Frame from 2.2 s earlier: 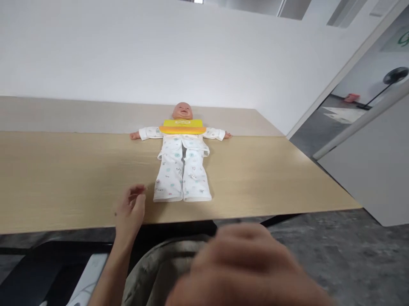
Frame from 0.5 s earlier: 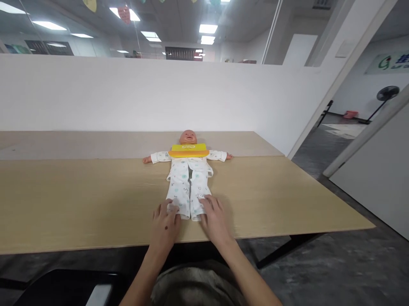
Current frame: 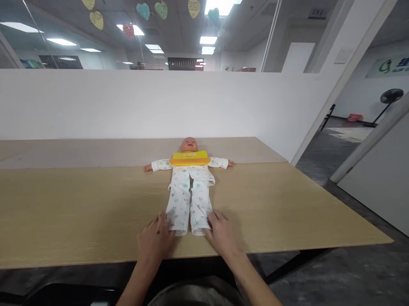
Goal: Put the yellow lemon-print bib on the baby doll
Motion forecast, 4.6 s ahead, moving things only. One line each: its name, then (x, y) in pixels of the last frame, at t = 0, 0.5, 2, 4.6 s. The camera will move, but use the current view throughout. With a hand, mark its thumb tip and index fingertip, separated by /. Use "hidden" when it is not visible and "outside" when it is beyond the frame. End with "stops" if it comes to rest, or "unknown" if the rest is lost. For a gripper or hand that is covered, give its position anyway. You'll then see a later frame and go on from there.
yellow lemon-print bib: (190, 158) (190, 158) (191, 164) (194, 234)
baby doll in white pajamas: (190, 175) (190, 175) (192, 180) (192, 205)
left hand: (167, 226)/(166, 219) (161, 227)/(166, 216) (182, 146)/(183, 149) (183, 190)/(184, 184)

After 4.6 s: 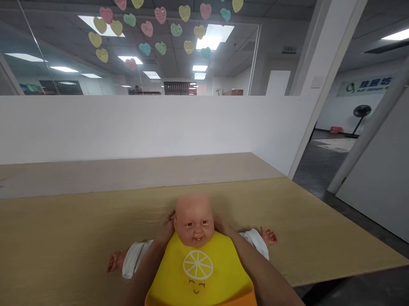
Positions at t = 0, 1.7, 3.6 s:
yellow lemon-print bib: (199, 272) (196, 255) (195, 251)
baby doll in white pajamas: (194, 234) (197, 224) (195, 222)
left hand: (184, 217)/(185, 209) (179, 219)/(184, 210) (170, 214)/(171, 207)

